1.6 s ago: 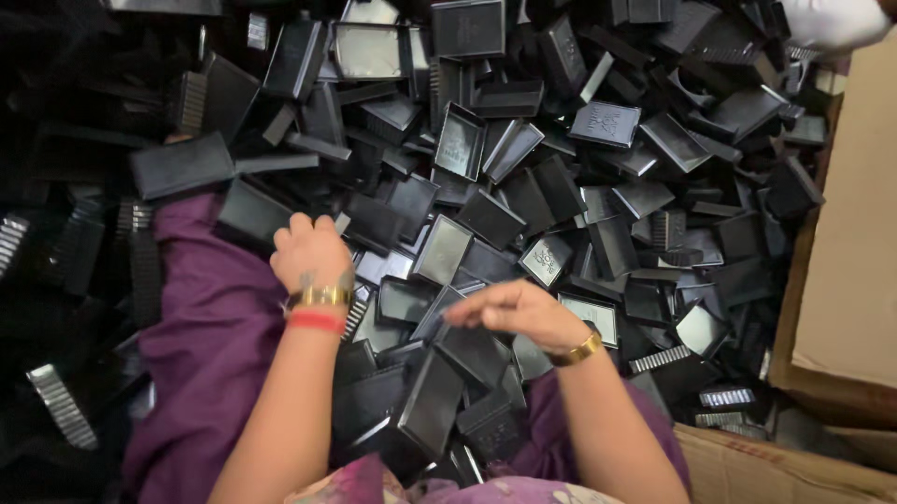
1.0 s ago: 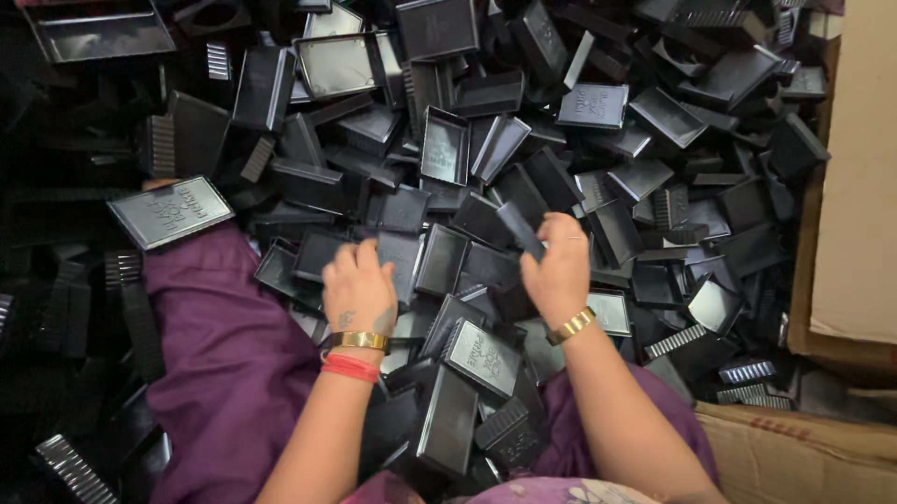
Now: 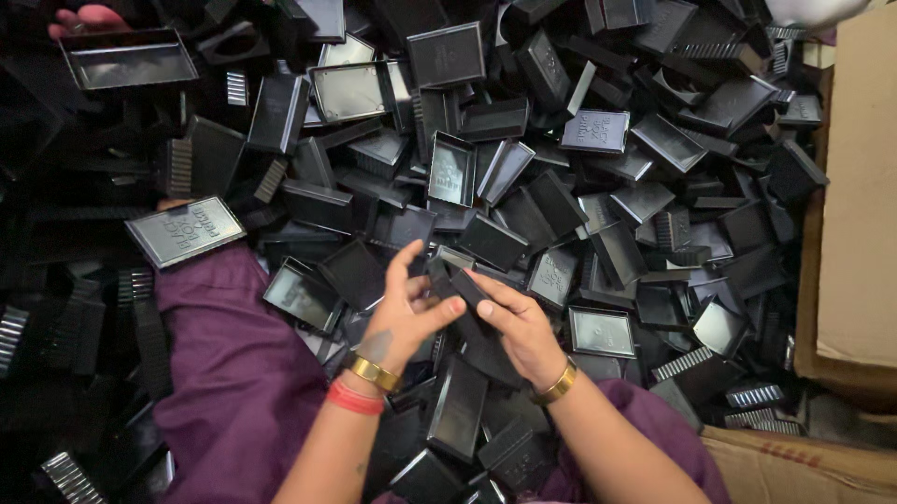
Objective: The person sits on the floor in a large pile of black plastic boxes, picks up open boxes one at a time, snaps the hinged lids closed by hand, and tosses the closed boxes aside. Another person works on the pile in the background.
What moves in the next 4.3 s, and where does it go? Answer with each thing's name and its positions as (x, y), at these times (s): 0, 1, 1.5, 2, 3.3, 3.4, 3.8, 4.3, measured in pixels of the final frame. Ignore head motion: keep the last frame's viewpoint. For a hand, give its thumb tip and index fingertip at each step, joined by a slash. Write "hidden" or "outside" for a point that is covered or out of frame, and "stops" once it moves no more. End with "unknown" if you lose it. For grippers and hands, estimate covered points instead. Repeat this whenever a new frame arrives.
black plastic box: hidden hidden (509, 240) (458, 207) (509, 239) (524, 253) hidden hidden
left hand: (453, 304)/(413, 246) (446, 260)/(456, 246) (447, 219)/(447, 198) (433, 211)/(415, 186) (479, 243)/(476, 230) (497, 251)/(499, 241) (381, 174)/(382, 141) (419, 233)/(425, 201)
right hand: (482, 305)/(469, 275) (556, 292)/(540, 257) (513, 260)/(486, 241) (466, 230)/(473, 188) (538, 251)/(536, 223) (562, 252)/(548, 212) (549, 217)/(566, 186) (567, 200)/(572, 179)

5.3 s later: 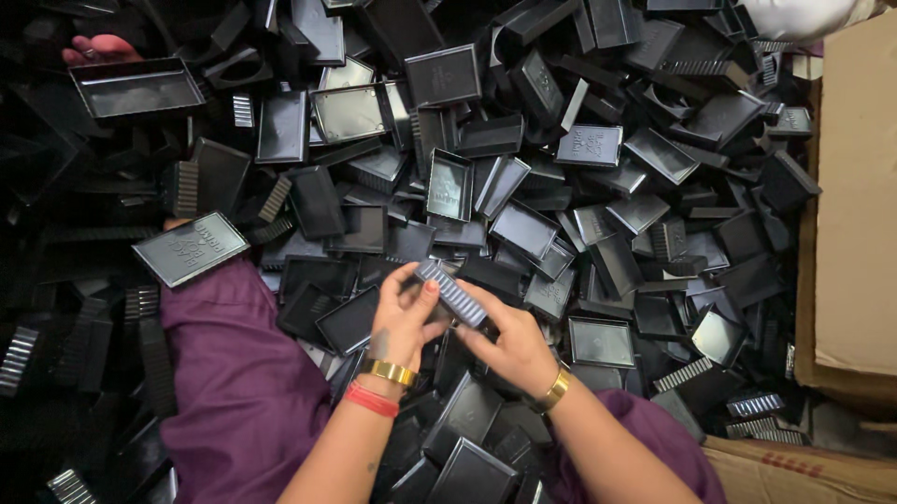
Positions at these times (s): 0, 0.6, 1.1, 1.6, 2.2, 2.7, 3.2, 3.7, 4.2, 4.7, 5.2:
black plastic box with ribbed side: (453, 295) (443, 403) hidden hidden hidden hidden hidden hidden hidden hidden hidden
black plastic box with ribbed side: hidden (471, 272) (485, 290) (469, 272) (450, 307) (454, 315) (504, 342) (486, 364) (484, 366) (429, 440) hidden
black plastic lid: (357, 228) (354, 229) (371, 285) (386, 263) (395, 292) hidden hidden hidden hidden hidden hidden
glossy black plastic lid: hidden hidden hidden hidden (355, 280) (355, 280) (355, 280) (355, 280) (355, 280) (350, 273) (340, 265)
left hand: (429, 286)/(418, 270) (387, 275)/(382, 253) (370, 252)/(351, 226) (420, 288)/(396, 241) (437, 312)/(409, 248) (437, 313)/(420, 280) (456, 348)/(448, 307) (474, 367)/(483, 332) (488, 401)/(477, 341) (372, 290)/(346, 259) (319, 249)/(311, 245)
right hand: (458, 343)/(461, 287) (480, 293)/(481, 271) (492, 284)/(495, 250) (479, 282)/(464, 260) (466, 310)/(454, 281) (500, 328)/(463, 290) (558, 287)/(514, 301) (516, 309)/(483, 325) (519, 300)/(487, 341) (446, 297)/(447, 279) (432, 317)/(432, 304)

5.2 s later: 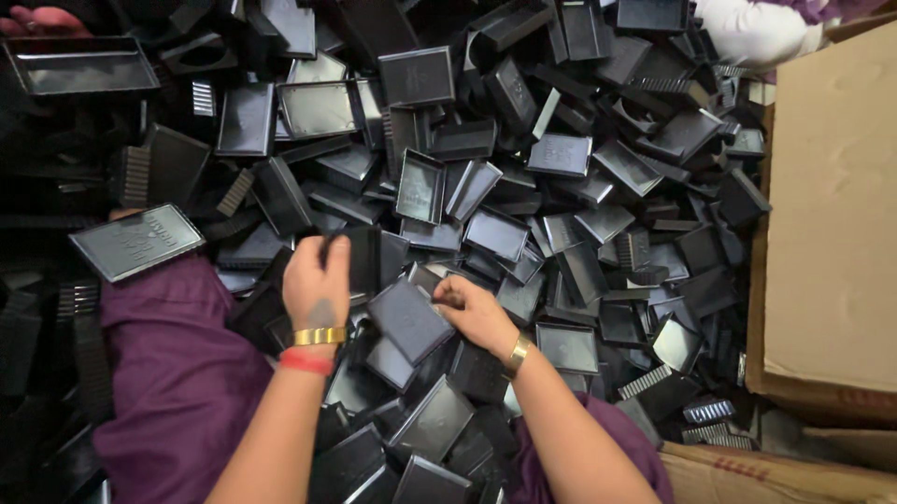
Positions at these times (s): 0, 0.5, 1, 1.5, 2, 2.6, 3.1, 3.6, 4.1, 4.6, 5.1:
embossed glossy black plastic lid: (137, 242) (137, 242) (137, 242) (137, 242) (137, 242) (137, 242) (137, 242) outside hidden hidden hidden
glossy black plastic lid: (353, 259) (335, 255) (380, 263) (432, 306) (370, 312) hidden hidden hidden hidden hidden hidden
black plastic box with ribbed side: hidden (498, 241) (511, 256) (461, 317) (399, 332) (379, 340) (431, 340) hidden hidden hidden hidden
black plastic box with ribbed side: hidden hidden hidden hidden hidden hidden hidden hidden (329, 341) (369, 276) (343, 270)
left hand: (336, 242)/(326, 238) (274, 249)/(342, 229) (338, 250)/(386, 240) (430, 315)/(429, 269) (376, 325)/(364, 272) (371, 362)/(351, 298) (409, 360)/(397, 341) (102, 268)/(46, 201) (251, 320)/(277, 298) (156, 131)/(93, 96) (90, 181)/(5, 142)
right hand: (441, 311)/(440, 299) (503, 264)/(515, 252) (514, 274)/(527, 273) (472, 305)/(470, 268) (424, 360)/(418, 313) (408, 376)/(396, 324) (495, 273)/(460, 299) (453, 268)/(437, 280) (309, 329)/(303, 279) (386, 251)/(351, 253) (350, 247)/(335, 244)

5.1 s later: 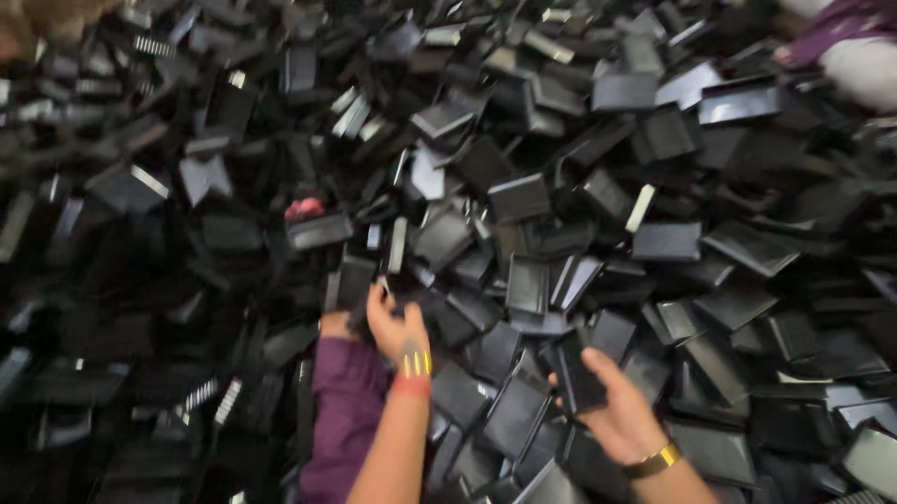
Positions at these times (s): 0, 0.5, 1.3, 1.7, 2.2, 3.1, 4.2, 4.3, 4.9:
black plastic box with ribbed side: (579, 372) (516, 396) (498, 391) (487, 418) (468, 400) hidden hidden hidden hidden
black plastic box with ribbed side: hidden hidden hidden hidden hidden (457, 368) (487, 379) (487, 384) hidden
left hand: (422, 313)/(388, 294) (495, 425)/(502, 397) (475, 390)/(461, 360) (480, 380)/(478, 383) (456, 367)/(467, 358) (446, 362)/(445, 331) (483, 382)/(473, 340) (491, 383)/(475, 359) (444, 344)/(454, 334)
right hand: (591, 355)/(572, 351) (509, 410)/(513, 367) (486, 427)/(494, 366) (523, 411)/(510, 398) (614, 342)/(620, 331) (554, 364)/(587, 345) (485, 411)/(487, 356) (483, 412)/(481, 366) (644, 336)/(662, 322)

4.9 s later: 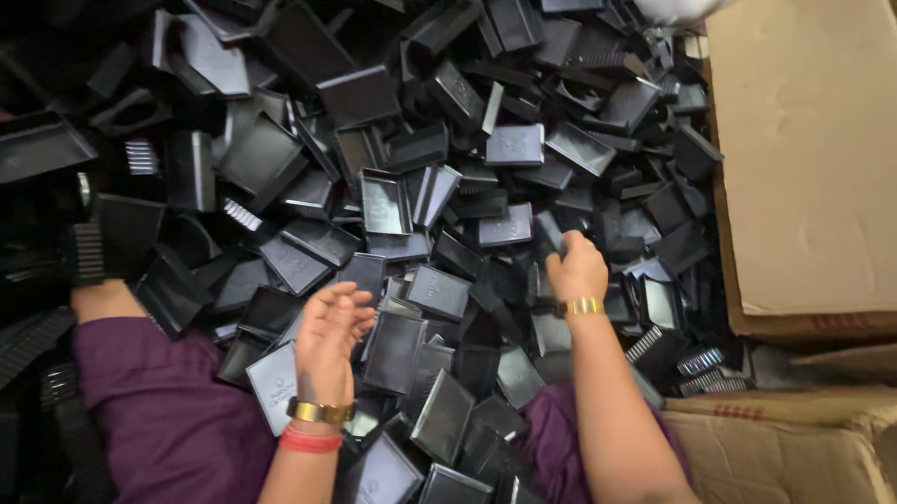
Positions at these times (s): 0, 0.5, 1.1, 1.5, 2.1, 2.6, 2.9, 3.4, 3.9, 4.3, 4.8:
flat black plastic lid: (551, 234) (395, 309) hidden hidden hidden hidden hidden hidden hidden hidden hidden
black plastic box with ribbed side: hidden hidden (544, 251) (548, 227) (433, 284) (459, 360) hidden hidden hidden hidden hidden
black plastic box with ribbed side: hidden hidden hidden hidden hidden hidden (468, 271) (450, 264) (432, 269) (420, 283) (392, 446)
left hand: (353, 303)/(357, 287) (360, 298)/(377, 280) (417, 326)/(385, 286) (389, 326)/(377, 299) (435, 304)/(399, 259) (451, 311)/(448, 306) (341, 294)/(315, 264) (387, 329)/(388, 266) (422, 290)/(396, 258) (422, 283)/(382, 261) (380, 285)/(368, 261)
right hand: (549, 248)/(562, 232) (539, 270)/(544, 241) (545, 244)/(557, 221) (534, 246)/(560, 208) (454, 298)/(442, 269) (509, 287)/(469, 311) (507, 249)/(509, 238) (456, 291)/(469, 250) (456, 282)/(443, 258) (437, 326)/(431, 269) (504, 251)/(495, 272)

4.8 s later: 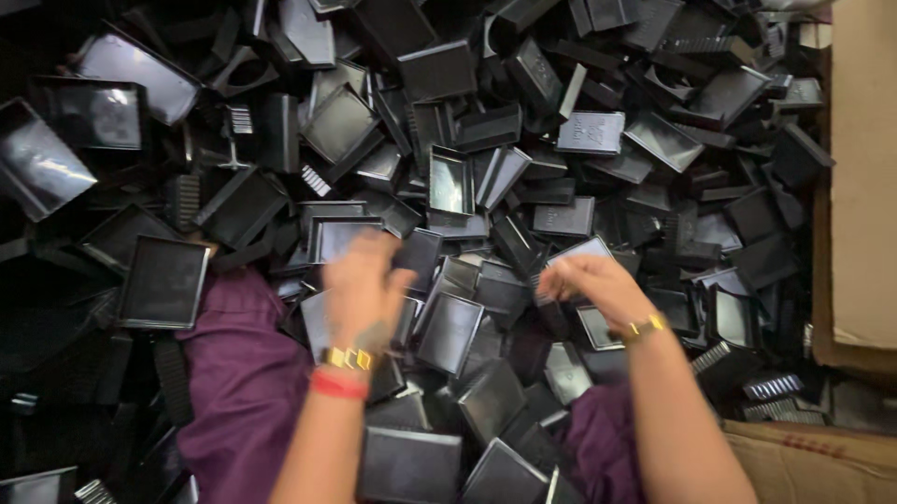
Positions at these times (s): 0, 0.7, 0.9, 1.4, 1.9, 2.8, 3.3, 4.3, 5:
open black plastic box tray: (345, 239) (332, 225) (322, 221) stops
black plastic box with ribbed side: hidden hidden hidden hidden (533, 259) (449, 295) (525, 321) (492, 462) (492, 462)
left hand: (415, 284)/(406, 256) (358, 260)/(348, 253) (335, 242)/(336, 244) (406, 290)/(372, 251) (380, 331)/(389, 289) (427, 312)/(414, 245) (512, 351)/(495, 319) (411, 271)/(405, 236) (419, 277)/(386, 233)
right hand: (554, 263)/(541, 283) (482, 309)/(487, 295) (514, 272)/(523, 261) (517, 260)/(552, 245) (510, 286)/(543, 245) (489, 317)/(471, 287) (565, 269)/(549, 284) (521, 263)/(521, 231) (475, 283)/(530, 248)

